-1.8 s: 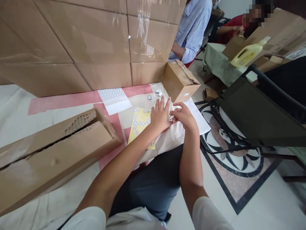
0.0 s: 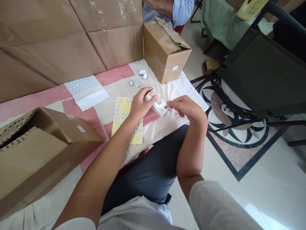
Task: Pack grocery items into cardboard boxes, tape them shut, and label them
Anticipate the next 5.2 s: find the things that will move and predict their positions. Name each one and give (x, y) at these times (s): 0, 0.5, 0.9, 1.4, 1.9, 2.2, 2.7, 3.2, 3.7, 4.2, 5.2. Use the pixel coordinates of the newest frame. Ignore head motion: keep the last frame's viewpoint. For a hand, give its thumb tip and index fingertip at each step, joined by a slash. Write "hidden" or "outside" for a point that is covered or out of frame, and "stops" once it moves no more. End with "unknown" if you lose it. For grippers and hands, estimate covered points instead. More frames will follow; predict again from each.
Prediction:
strip of clear tape: hidden hidden (167, 107) (167, 109) hidden hidden hidden (120, 89) (125, 105) hidden outside
left hand: (156, 96)/(154, 91) (159, 101)/(156, 91) (159, 102)/(157, 91) (160, 103)/(157, 92) (162, 104)/(158, 91) (161, 102)/(156, 92) (160, 103)/(156, 93) (106, 60)/(123, 62) (114, 66)/(124, 65) unknown
right hand: (165, 103)/(169, 111) (166, 108)/(167, 114) (167, 109)/(167, 114) (166, 110)/(166, 115) (165, 114)/(167, 117) (163, 112)/(167, 117) (163, 117)/(167, 122) (132, 114)/(132, 102) (129, 124)/(129, 122) outside outside

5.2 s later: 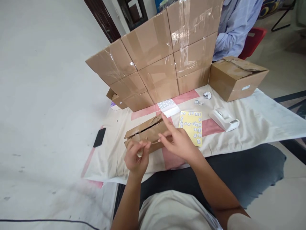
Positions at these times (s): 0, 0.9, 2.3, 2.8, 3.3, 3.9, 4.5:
long cardboard box with torn patch: (147, 134) (148, 135) (147, 136) (148, 136) (147, 135) (146, 132) (143, 124)
strip of clear tape: (152, 142) (138, 137) (137, 135) (138, 135) (138, 132) (137, 130) (134, 124)
left hand: (148, 146)/(144, 144) (134, 139)/(115, 121) (132, 138)/(111, 130) (137, 134)/(121, 120) (138, 129)/(137, 129) (144, 145)/(140, 132) (165, 143)/(165, 142)
right hand: (160, 136)/(160, 114) (159, 135)/(155, 123) (155, 133)/(153, 125) (155, 134)/(153, 126) (154, 134)/(153, 126) (158, 131)/(155, 128) (181, 112)/(177, 113)

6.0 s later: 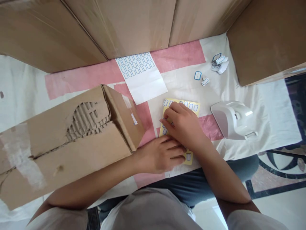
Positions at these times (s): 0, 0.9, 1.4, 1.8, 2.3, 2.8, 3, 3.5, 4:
right hand: (164, 119)/(167, 120) (164, 120)/(165, 124) (167, 120)/(166, 126) (168, 120)/(165, 124) (169, 119)/(166, 125) (172, 119)/(167, 124) (174, 119)/(167, 123) (176, 119)/(167, 122) (180, 120)/(168, 121)

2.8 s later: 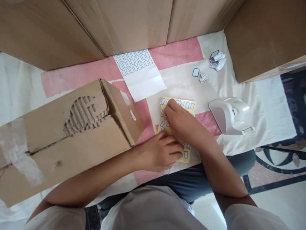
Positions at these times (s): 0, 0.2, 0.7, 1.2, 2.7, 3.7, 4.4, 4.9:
small white label sticker: hidden hidden hidden hidden hidden (172, 109) (174, 111) (145, 113)
right hand: (171, 115)/(166, 121) (172, 116)/(165, 120) (174, 116)/(166, 119) (179, 117)/(167, 118) (177, 111)/(169, 112) (181, 110)/(171, 112) (177, 111)/(178, 113) (152, 112)/(150, 112)

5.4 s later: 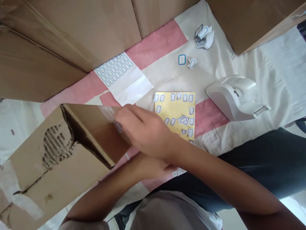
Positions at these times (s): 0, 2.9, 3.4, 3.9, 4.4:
right hand: (126, 121)/(114, 127) (138, 138)/(121, 135) (139, 137)/(119, 135) (139, 137)/(120, 137) (131, 126)/(102, 111)

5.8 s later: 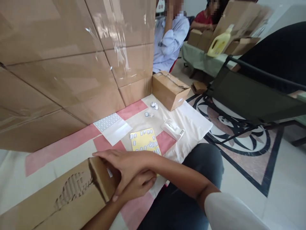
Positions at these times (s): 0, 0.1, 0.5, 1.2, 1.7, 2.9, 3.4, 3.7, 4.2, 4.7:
long cardboard box with torn patch: (60, 198) (59, 200) (168, 97) (182, 105) (175, 94) stops
strip of clear tape: hidden hidden (158, 80) hidden hidden hidden hidden hidden (175, 82) (175, 82)
small white label sticker: (110, 172) (108, 176) hidden hidden hidden hidden hidden hidden (188, 111) (188, 111)
left hand: (153, 178)/(158, 174) (153, 180)/(158, 173) (155, 178)/(156, 181) (154, 176)/(155, 178) (133, 172)/(136, 172) outside outside unknown
right hand: (116, 202)/(90, 161) (112, 206)/(91, 161) (182, 141)/(205, 113) (188, 126)/(202, 114) (178, 114)/(190, 106) outside outside outside (97, 203)/(75, 222) (122, 171)/(124, 178)

